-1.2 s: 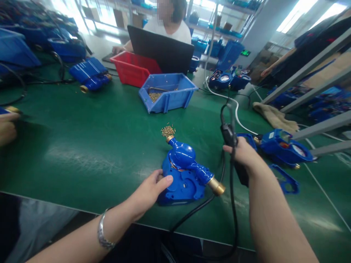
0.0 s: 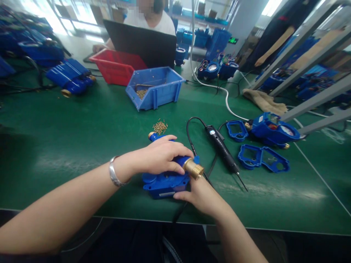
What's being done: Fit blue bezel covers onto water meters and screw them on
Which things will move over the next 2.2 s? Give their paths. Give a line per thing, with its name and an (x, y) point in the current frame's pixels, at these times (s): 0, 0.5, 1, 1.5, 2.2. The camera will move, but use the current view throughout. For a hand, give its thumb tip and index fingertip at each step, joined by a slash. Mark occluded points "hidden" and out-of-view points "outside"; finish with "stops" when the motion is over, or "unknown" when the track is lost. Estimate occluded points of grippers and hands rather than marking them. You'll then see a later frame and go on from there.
blue water meter with brass fittings: (167, 172) (179, 170) (163, 161) (144, 168) (156, 162)
left hand: (186, 173)/(194, 161) (171, 133)/(173, 128) (158, 145)/(161, 148) (139, 135)/(145, 137) (144, 151)/(147, 146)
right hand: (173, 193)/(175, 161) (199, 148)/(189, 142) (173, 157)/(172, 146) (149, 179)/(162, 148) (152, 169)/(173, 144)

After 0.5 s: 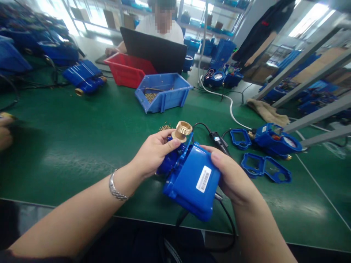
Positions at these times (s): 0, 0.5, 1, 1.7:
blue water meter with brass fittings: (189, 174) (171, 164) (153, 170) (165, 165)
left hand: (185, 138)/(185, 133) (166, 148)/(168, 151) (150, 137)/(154, 140) (153, 153)/(157, 149)
right hand: (210, 154)/(198, 148) (182, 161)/(180, 150) (158, 181)/(171, 152) (162, 172)/(182, 148)

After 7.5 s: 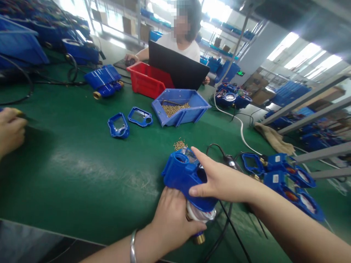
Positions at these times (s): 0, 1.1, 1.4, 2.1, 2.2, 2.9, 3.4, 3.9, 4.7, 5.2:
blue water meter with brass fittings: (189, 186) (202, 190) (207, 188) (206, 187) (205, 188) (200, 191) (204, 192) (204, 192) (203, 198) (214, 214)
left hand: (200, 227)/(190, 192) (185, 180)/(188, 177) (195, 180)/(193, 177) (193, 180)/(185, 167) (193, 180)/(185, 168) (192, 180)/(185, 168) (194, 185)/(189, 170) (196, 187)/(191, 171) (199, 193)/(199, 170) (212, 241)/(202, 183)
right hand: (189, 189)/(192, 146) (213, 184)/(212, 168) (218, 183)/(216, 173) (219, 189)/(217, 173) (219, 190)/(216, 174) (213, 196)/(211, 176) (216, 210)/(208, 186) (212, 214)/(209, 185) (217, 193)/(203, 191) (226, 206)/(203, 197)

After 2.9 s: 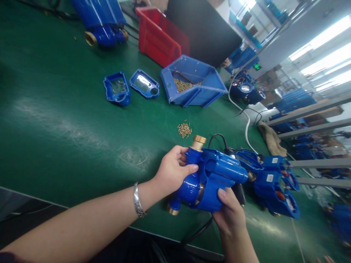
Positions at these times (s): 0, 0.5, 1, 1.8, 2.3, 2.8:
blue water meter with brass fittings: (207, 180) (214, 184) (214, 184) (210, 189) (223, 207) (217, 207)
left hand: (198, 167)/(191, 152) (201, 173)/(196, 156) (203, 175)/(200, 157) (210, 183)/(209, 158) (218, 235)/(215, 173) (213, 225)/(203, 168)
right hand: (218, 186)/(215, 166) (220, 202)/(210, 175) (215, 205)/(213, 175) (222, 184)/(204, 179) (231, 200)/(205, 185) (231, 200)/(208, 184)

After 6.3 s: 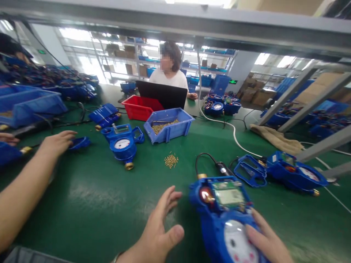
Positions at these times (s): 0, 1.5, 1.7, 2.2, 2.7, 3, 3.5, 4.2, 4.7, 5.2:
blue water meter with exposed display: (228, 219) (159, 202) stops
blue bezel cover with window: (250, 172) (242, 175) (207, 201) (204, 211) (226, 233) (233, 252) (225, 258) (223, 256) (221, 257) (229, 262)
left hand: (179, 223)/(172, 189) (176, 214)/(179, 196) (195, 215)/(187, 180) (193, 199)/(193, 180) (211, 201)/(201, 211) (224, 239)/(225, 208) (221, 231)/(215, 242) (213, 254)/(215, 246) (228, 245)/(210, 236) (216, 251)/(231, 256)
right hand: (248, 224)/(243, 205) (258, 175)/(252, 170) (231, 199)/(221, 188) (227, 212)/(219, 199) (245, 217)/(233, 212) (251, 232)/(240, 230) (245, 235)/(231, 232) (236, 232)/(225, 232) (232, 230)/(222, 231) (235, 233)/(231, 234)

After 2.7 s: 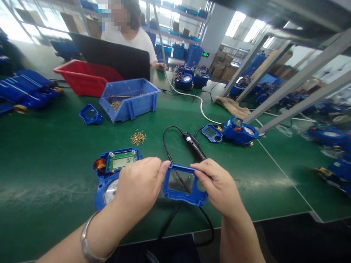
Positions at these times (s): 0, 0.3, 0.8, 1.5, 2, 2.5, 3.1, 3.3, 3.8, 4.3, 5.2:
blue bezel cover with window: (185, 185) (193, 196) (186, 203) (184, 202) (182, 203) (186, 206) (178, 210) (186, 208) (159, 198) (150, 155) (118, 141)
left hand: (167, 163)/(161, 173) (180, 190)/(184, 166) (179, 185)/(174, 194) (172, 203)/(173, 197) (185, 193)/(171, 191) (171, 200)/(184, 200) (176, 183)/(169, 196) (189, 236)/(178, 190) (132, 227)/(149, 220) (124, 182)/(121, 155) (111, 176)/(102, 146)
right hand: (197, 169)/(189, 168) (202, 179)/(193, 180) (195, 182)/(186, 183) (189, 181)/(180, 184) (186, 181)/(178, 184) (188, 183)/(184, 184) (199, 245)/(174, 172) (168, 214)/(160, 176) (159, 184)/(140, 188) (167, 166)/(160, 137) (123, 159)/(124, 129)

